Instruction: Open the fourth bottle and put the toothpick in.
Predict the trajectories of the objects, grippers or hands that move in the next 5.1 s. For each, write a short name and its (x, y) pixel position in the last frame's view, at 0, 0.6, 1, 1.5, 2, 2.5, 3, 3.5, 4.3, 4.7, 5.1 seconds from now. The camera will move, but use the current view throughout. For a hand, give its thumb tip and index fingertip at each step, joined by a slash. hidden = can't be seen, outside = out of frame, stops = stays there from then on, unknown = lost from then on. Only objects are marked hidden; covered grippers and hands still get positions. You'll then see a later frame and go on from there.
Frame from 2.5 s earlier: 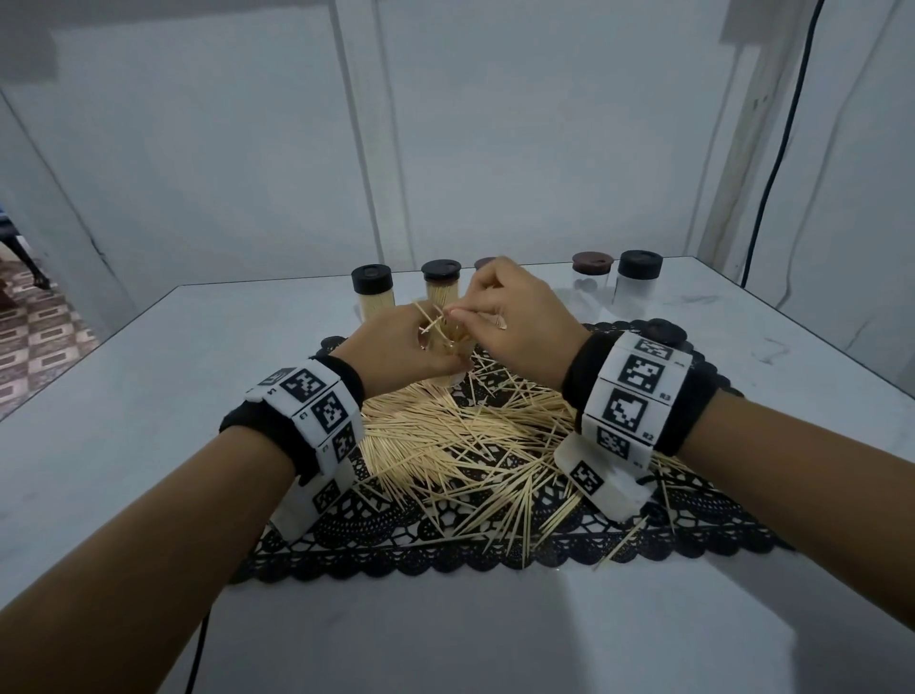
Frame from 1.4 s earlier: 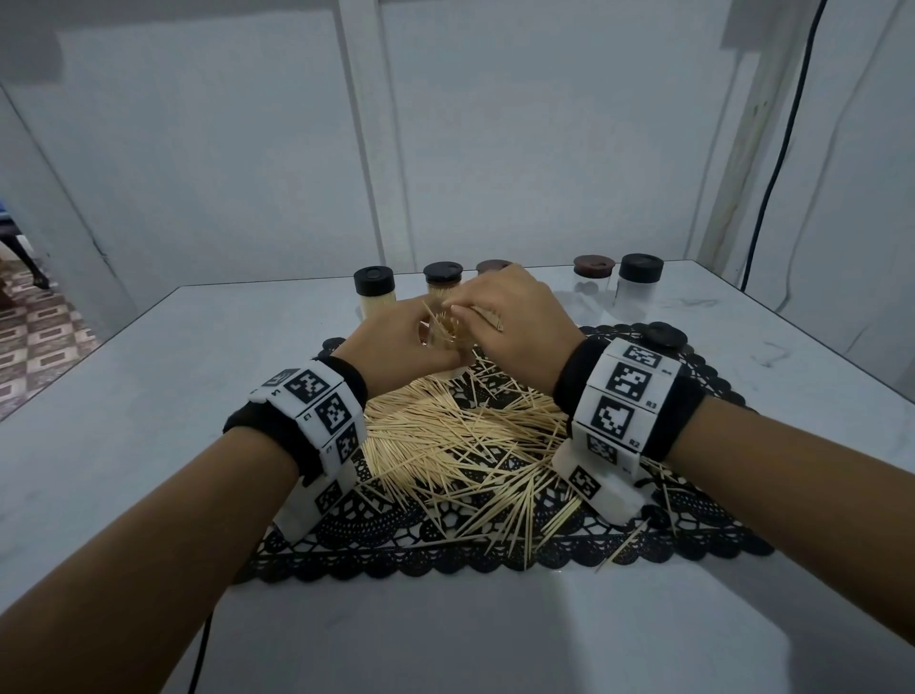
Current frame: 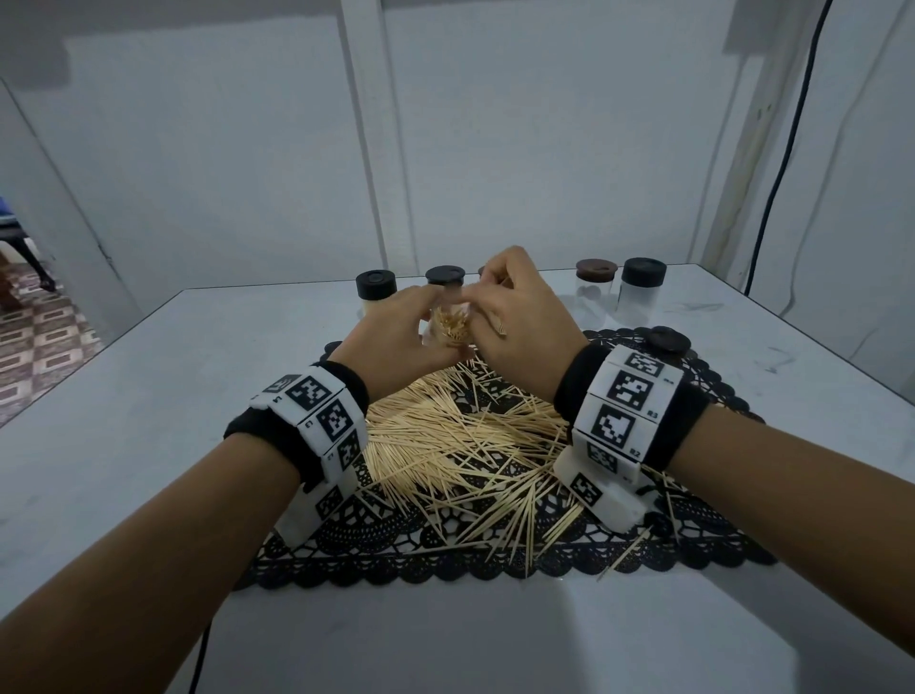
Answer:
clear plastic bottle without lid: (449, 331) (449, 325) (433, 311) (424, 295) (422, 296) (423, 296) (422, 298) (443, 339) (451, 369) stops
bunch of toothpicks: (452, 328) (456, 329) (442, 315) (431, 301) (429, 300) (432, 300) (429, 302) (447, 345) hidden hidden hidden
bunch of toothpicks: hidden hidden hidden hidden hidden (452, 412) (491, 390) (521, 294) (468, 307) (465, 335) (461, 337)
left hand: (473, 347)/(463, 301) (471, 348)/(463, 291) (453, 335)/(440, 289) (442, 319)/(420, 274) (441, 319)/(419, 276) (443, 320)/(420, 275) (444, 318)/(417, 274) (464, 361)/(444, 321) (478, 382)/(463, 346) (480, 388)/(472, 349) (480, 385)/(462, 361)
right hand: (466, 308)/(454, 306) (481, 322)/(451, 322) (447, 322)/(460, 341) (381, 428)/(451, 407) (396, 422)/(431, 403) (427, 415)/(450, 396) (465, 395)/(486, 391) (506, 310)/(515, 314) (451, 323)/(455, 327) (450, 327)/(453, 315) (450, 335)/(440, 313)

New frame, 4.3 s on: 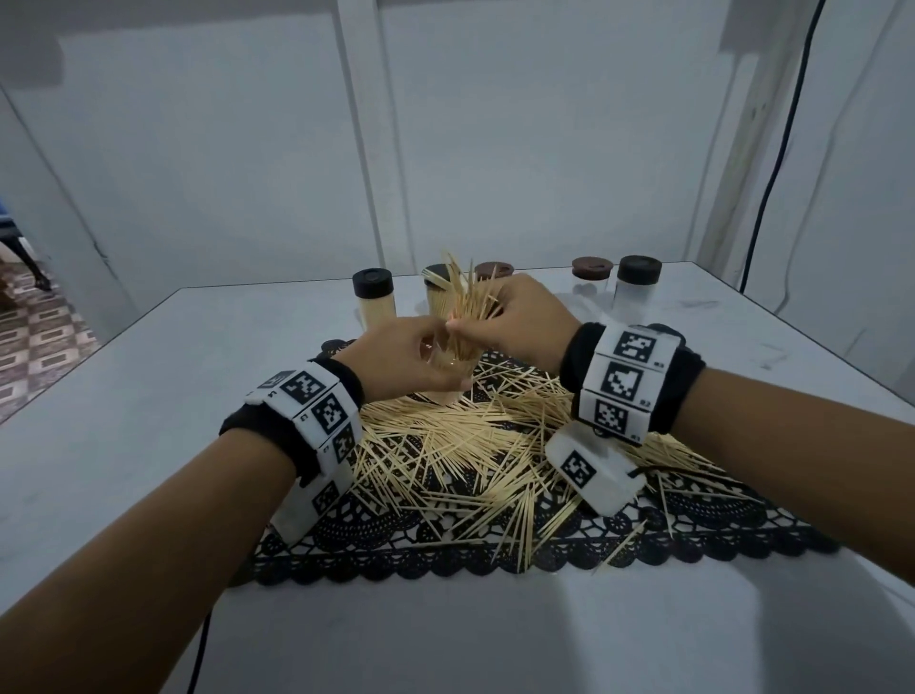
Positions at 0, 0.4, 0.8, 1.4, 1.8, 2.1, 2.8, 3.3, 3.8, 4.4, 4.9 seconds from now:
clear plastic bottle without lid: (448, 366) (447, 369) (448, 370) (448, 364) (448, 364) (449, 362) (449, 363) (450, 363) (448, 351) (447, 333) (441, 311)
bunch of toothpicks: (465, 305) (462, 332) (458, 334) (453, 338) (451, 339) (451, 339) (456, 337) (459, 344) hidden hidden hidden
left hand: (475, 380)/(460, 344) (476, 385)/(469, 347) (476, 382)/(458, 359) (474, 369)/(458, 349) (478, 371)/(459, 350) (479, 370)/(469, 344) (474, 371)/(465, 345) (477, 371)/(468, 337) (476, 363)/(467, 328) (473, 344)/(465, 314) (461, 337)/(451, 280)
right hand: (447, 321)/(451, 325) (446, 325)/(450, 313) (446, 332)/(436, 311) (447, 319)/(437, 291) (457, 314)/(448, 310) (449, 305)/(445, 309) (449, 314)/(449, 319) (453, 317)/(445, 312) (452, 317)/(444, 306) (476, 313)/(436, 295) (485, 316)/(442, 304)

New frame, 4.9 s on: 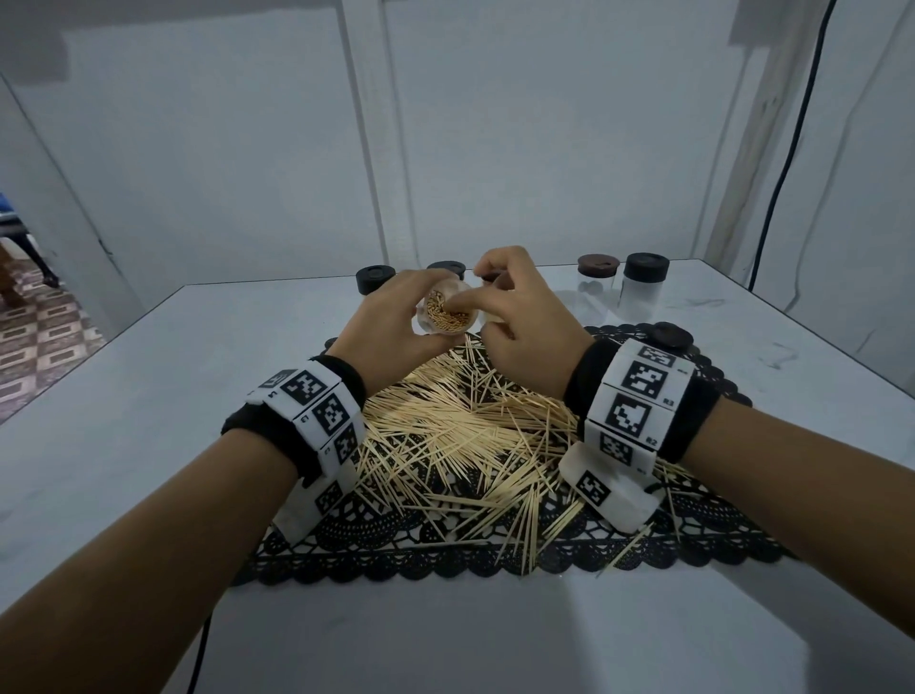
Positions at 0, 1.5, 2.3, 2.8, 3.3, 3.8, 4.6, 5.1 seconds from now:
clear plastic bottle without lid: (445, 309) (438, 304) (437, 306) (431, 298) (443, 338) (448, 365) stops
bunch of toothpicks: hidden hidden (484, 416) (489, 381) (510, 295) (478, 279) (480, 297) (470, 319)
left hand: (465, 335)/(455, 278) (456, 329)/(443, 279) (454, 331)/(443, 280) (452, 316)/(429, 273) (466, 351)/(445, 316) (479, 371)/(461, 335) (489, 381)/(457, 351) (481, 382)/(459, 348)
right hand: (489, 314)/(446, 302) (426, 439)/(476, 416) (451, 419)/(474, 406) (471, 377)/(483, 380) (505, 300)/(511, 301) (463, 275)/(470, 283) (467, 297)/(464, 294) (464, 317)/(464, 304)

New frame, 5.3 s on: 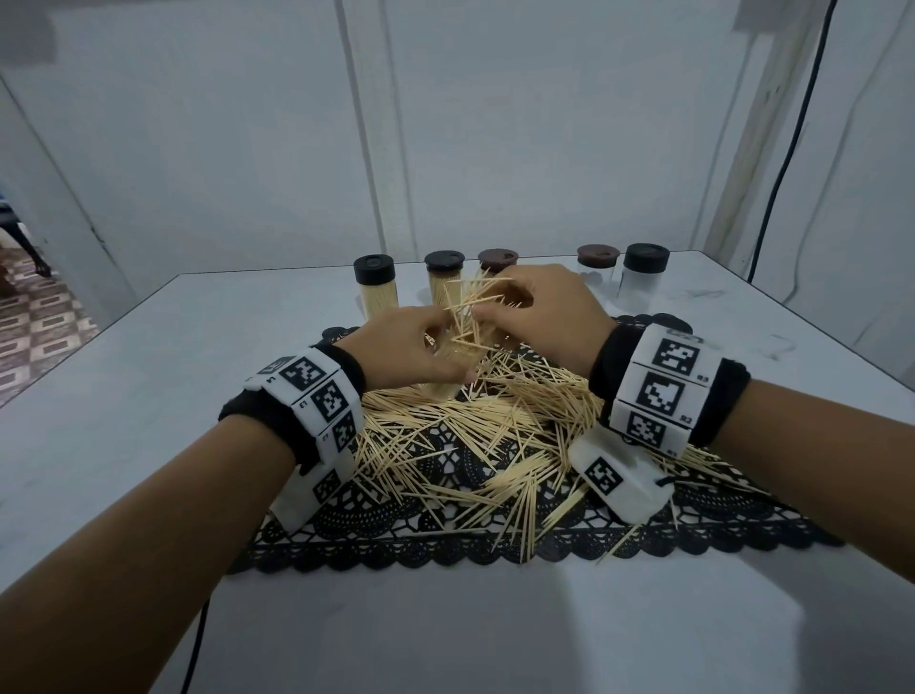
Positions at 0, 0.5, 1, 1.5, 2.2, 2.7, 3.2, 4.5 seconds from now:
clear plastic bottle without lid: (450, 359) (449, 356) (450, 353) (450, 356) (450, 356) (450, 358) (452, 357) (451, 337)
bunch of toothpicks: (467, 310) (458, 313) (453, 311) (450, 315) (457, 318) (454, 321) (460, 329) (454, 319)
left hand: (481, 371)/(456, 344) (481, 363)/(463, 335) (484, 362)/(473, 334) (481, 360)/(473, 331) (488, 367)/(459, 347) (477, 371)/(469, 356) (480, 372)/(466, 347) (480, 342)/(475, 311)
right hand: (470, 301)/(473, 301) (484, 293)/(478, 290) (479, 296)/(455, 279) (473, 312)/(447, 297) (439, 338)/(442, 284) (442, 333)/(440, 296) (451, 313)/(456, 318) (472, 308)/(439, 300)

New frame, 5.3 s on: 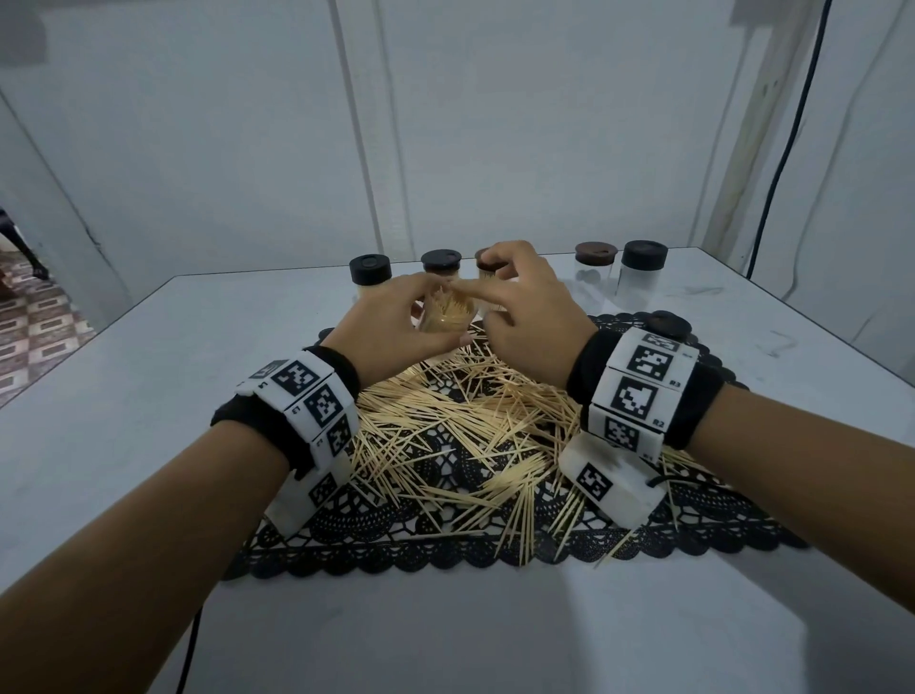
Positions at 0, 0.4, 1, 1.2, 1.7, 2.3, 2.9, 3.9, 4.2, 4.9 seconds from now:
clear plastic bottle without lid: (448, 312) (440, 299) (441, 295) (441, 296) (441, 297) (439, 300) (441, 302) (449, 349) (450, 353) (447, 359)
bunch of toothpicks: hidden hidden hidden hidden hidden hidden (519, 396) (498, 245) (473, 264) (475, 291)
left hand: (472, 333)/(461, 287) (461, 329)/(451, 273) (459, 322)/(449, 269) (459, 324)/(449, 271) (460, 328)/(445, 277) (462, 329)/(445, 280) (461, 331)/(446, 279) (466, 362)/(453, 323) (474, 363)/(456, 324) (479, 368)/(458, 337)
right hand: (489, 312)/(442, 284) (486, 304)/(444, 299) (478, 300)/(440, 308) (474, 301)/(439, 310) (504, 363)/(507, 342) (514, 412)/(493, 379) (516, 400)/(536, 388) (479, 262)/(486, 268) (458, 277)/(458, 280) (454, 311)/(464, 325)

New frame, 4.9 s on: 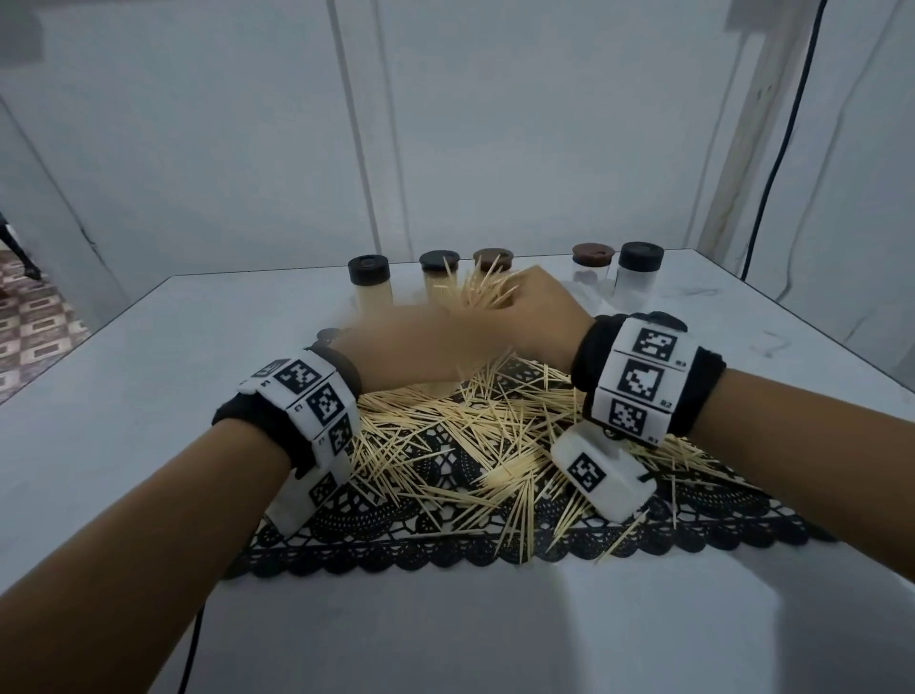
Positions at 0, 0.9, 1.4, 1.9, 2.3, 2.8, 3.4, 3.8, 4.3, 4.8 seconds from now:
clear plastic bottle without lid: (446, 359) (447, 362) (448, 356) (452, 346) (450, 336) (448, 341) (448, 338) (441, 324) (439, 323) (451, 340)
bunch of toothpicks: (475, 292) (469, 312) (457, 325) (455, 325) (451, 309) (455, 321) (453, 318) (445, 305) (444, 307) (456, 330)
left hand: (478, 368)/(457, 337) (479, 368)/(466, 335) (477, 366)/(453, 341) (473, 367)/(465, 330) (477, 354)/(466, 321) (468, 361)/(457, 337) (474, 362)/(469, 325) (473, 345)/(463, 313) (470, 332)/(455, 310) (475, 361)/(469, 314)
right hand: (454, 311)/(463, 325) (460, 316)/(455, 311) (478, 305)/(468, 307) (477, 308)/(457, 304) (470, 302)/(451, 288) (437, 338)/(449, 315) (460, 304)/(446, 285) (454, 307)/(436, 289) (461, 312)/(435, 294) (464, 301)/(458, 303)

